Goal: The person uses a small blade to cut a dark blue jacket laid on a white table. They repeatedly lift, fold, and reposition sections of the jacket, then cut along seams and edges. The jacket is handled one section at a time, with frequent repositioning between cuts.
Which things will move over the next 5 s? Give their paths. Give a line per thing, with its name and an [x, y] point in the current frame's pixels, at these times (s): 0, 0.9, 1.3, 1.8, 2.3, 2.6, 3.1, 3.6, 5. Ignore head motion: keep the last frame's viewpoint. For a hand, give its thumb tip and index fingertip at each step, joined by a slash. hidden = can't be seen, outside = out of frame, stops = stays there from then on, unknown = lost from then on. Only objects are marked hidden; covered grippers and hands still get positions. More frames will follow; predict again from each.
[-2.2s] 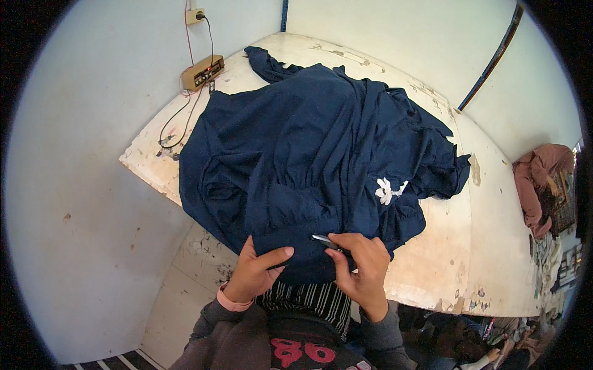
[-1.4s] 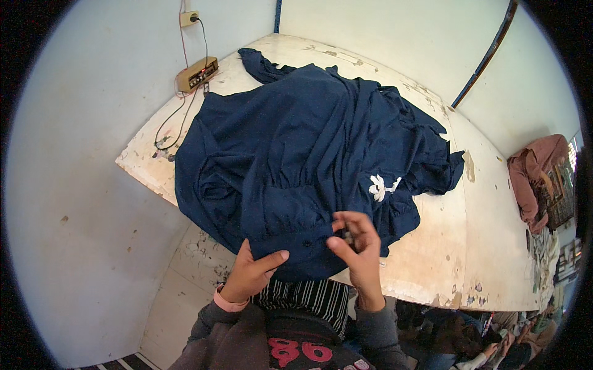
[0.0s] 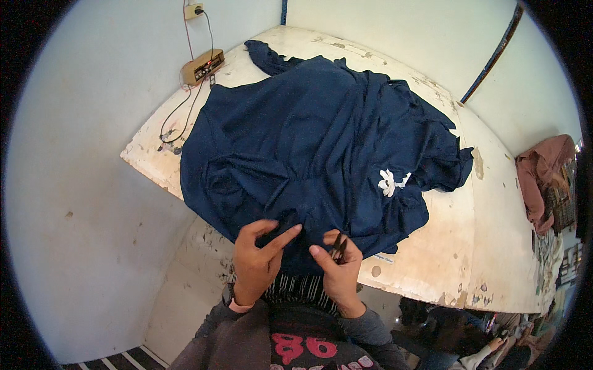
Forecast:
dark blue jacket with white flower: [298, 185] [303, 174] [304, 171] [302, 170] [304, 172] [308, 171] [311, 169] [310, 171] [314, 155]
small black thread snips: [339, 247] [301, 258] [294, 259] [288, 253] [287, 266] [336, 215] [373, 170] [362, 179] [360, 110]
left hand: [275, 242]/[294, 224] [286, 256]/[269, 243] [284, 254]/[267, 234] [278, 248]/[265, 227] [285, 259]/[292, 235] [240, 169]/[213, 139] [350, 170]/[337, 159] [328, 145]/[327, 150] [330, 134]/[332, 138]
right hand: [310, 248]/[319, 240] [301, 261]/[295, 242] [303, 260]/[291, 240] [300, 257]/[287, 234] [299, 259]/[288, 245] [342, 218]/[334, 201] [361, 161]/[362, 170] [346, 173]/[351, 175] [356, 112]/[366, 114]

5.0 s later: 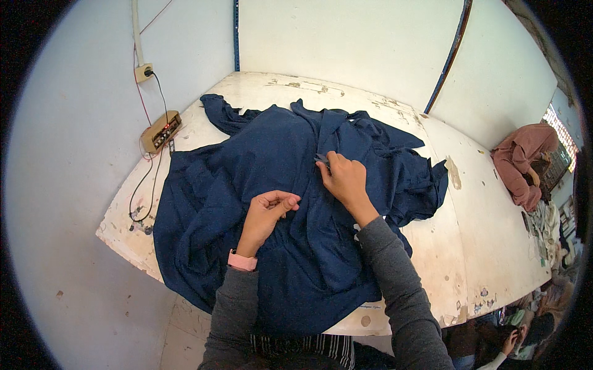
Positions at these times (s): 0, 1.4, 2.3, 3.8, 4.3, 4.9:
dark blue jacket with white flower: [283, 217] [283, 214] [288, 211] [260, 249] [260, 252] [266, 246]
small black thread snips: [323, 160] [327, 145] [434, 175] [323, 321] [300, 314] [315, 314]
left hand: [295, 197]/[297, 199] [272, 193]/[279, 191] [231, 187]/[252, 178] [237, 317]/[226, 297] [257, 318]/[235, 285] [289, 336]/[271, 305]
right hand: [319, 163]/[330, 163] [316, 143]/[318, 140] [425, 173]/[428, 164] [307, 323]/[301, 312] [287, 317]/[295, 306] [293, 315]/[302, 300]

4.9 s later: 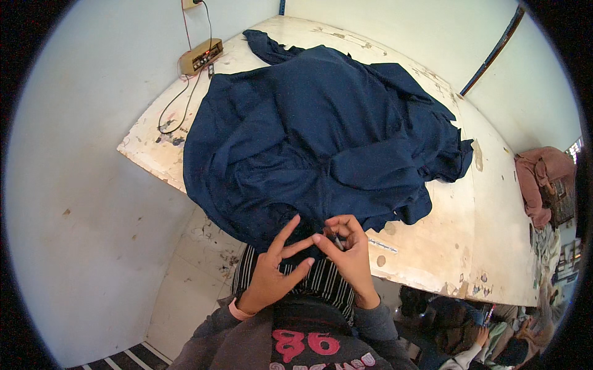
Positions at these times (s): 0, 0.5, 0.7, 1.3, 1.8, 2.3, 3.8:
small black thread snips: [337, 240] [348, 238] [352, 245] [349, 242] [367, 240] [363, 248] hidden
left hand: [307, 260]/[296, 221] [280, 235]/[258, 217] [280, 238]/[272, 230] [288, 250]/[292, 237] [309, 255]/[310, 249] [282, 235]/[277, 213] [291, 260]/[291, 255]
right hand: [316, 237]/[327, 223] [334, 242]/[338, 231] [339, 242]/[347, 231] [335, 244]/[349, 232] [350, 232]/[357, 229] [338, 246]/[348, 237] [305, 275]/[299, 273]

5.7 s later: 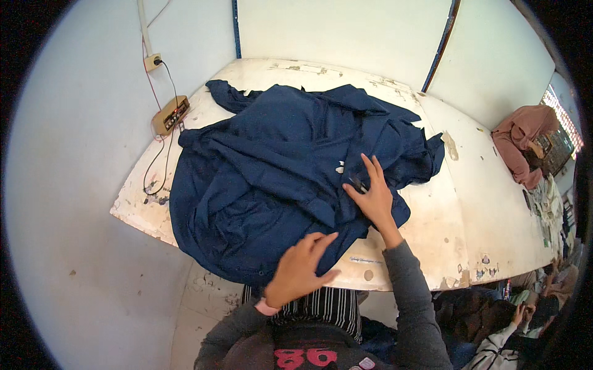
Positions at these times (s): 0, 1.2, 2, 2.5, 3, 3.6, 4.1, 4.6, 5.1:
dark blue jacket with white flower: [283, 185] [264, 197] [265, 229] [270, 228] [267, 222] [269, 215] [248, 218] [255, 220] [252, 228]
small black thread snips: [359, 187] [386, 231] [470, 192] [428, 187] [415, 188] [405, 193] [372, 218] [419, 208] [344, 243]
left hand: [326, 258]/[325, 241] [246, 210]/[224, 184] [174, 210]/[176, 215] [181, 218]/[177, 226] [159, 201]/[158, 212] [162, 193]/[153, 185] [336, 252]/[334, 201] [329, 259]/[301, 256] [323, 263]/[311, 249]
right hand: [347, 187]/[364, 163] [382, 236]/[382, 223] [462, 191]/[460, 178] [421, 186]/[422, 183] [406, 188]/[408, 186] [393, 190]/[395, 187] [344, 223]/[346, 211] [399, 204]/[400, 202] [320, 253]/[321, 241]

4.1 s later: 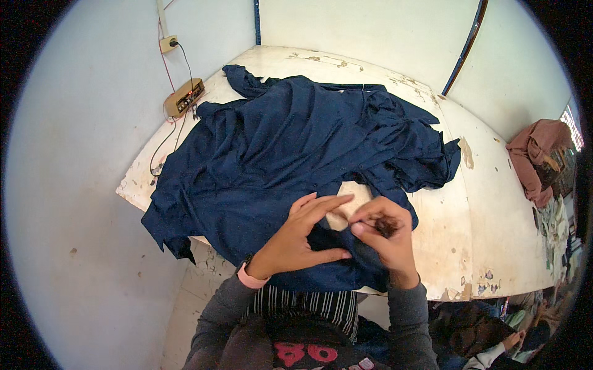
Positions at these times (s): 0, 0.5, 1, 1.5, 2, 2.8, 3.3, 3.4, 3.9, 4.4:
dark blue jacket with white flower: [255, 213] [263, 214] [258, 222] [257, 223] stops
small black thread snips: [384, 226] [432, 220] [352, 248] [357, 236] [383, 229] [347, 238] [330, 252] [327, 260] [375, 220] [345, 240]
left hand: [343, 256]/[347, 203] [334, 263]/[306, 256] [328, 266]/[317, 250] [327, 278]/[311, 257] [308, 284]/[295, 260] [321, 288]/[300, 260] [314, 277]/[294, 270] [312, 280]/[294, 270] [295, 264]/[280, 259] [287, 256]/[261, 263]
right hand: [355, 228]/[358, 216] [413, 214]/[414, 211] [326, 255]/[329, 243] [333, 239]/[335, 244] [363, 228]/[363, 219] [340, 229]/[349, 229] [327, 252]/[323, 241] [325, 264]/[328, 256] [351, 205]/[365, 218] [328, 245]/[335, 233]

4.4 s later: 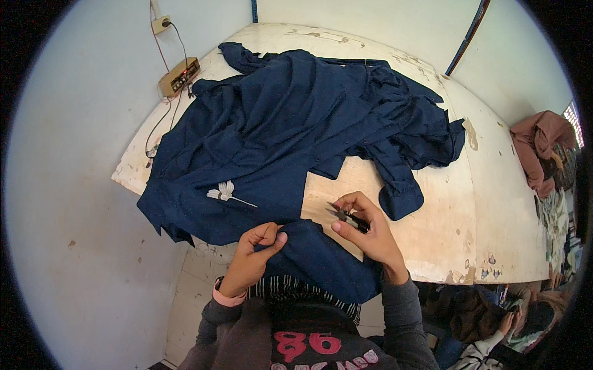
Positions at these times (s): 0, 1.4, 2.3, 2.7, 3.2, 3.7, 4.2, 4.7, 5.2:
dark blue jacket with white flower: [252, 203] [249, 201] [243, 199] [244, 205] [240, 203] [239, 200] [233, 189] stops
small black thread snips: [348, 217] [383, 195] [308, 234] [360, 211] [292, 266] [344, 218] [363, 218] [332, 212] [323, 211]
left hand: [288, 235]/[261, 244] [198, 176]/[200, 163] [276, 222]/[277, 205] [289, 232]/[289, 228] [197, 156]/[196, 153] [222, 146]/[208, 117] [286, 201]/[294, 218] [273, 200]/[291, 212] [273, 202]/[291, 213]
right hand: [331, 223]/[338, 210] [352, 195]/[353, 191] [292, 239]/[298, 229] [331, 212]/[336, 200] [269, 282]/[276, 272] [318, 223]/[319, 217] [334, 211]/[338, 205] [315, 208]/[321, 196] [304, 222]/[308, 204]

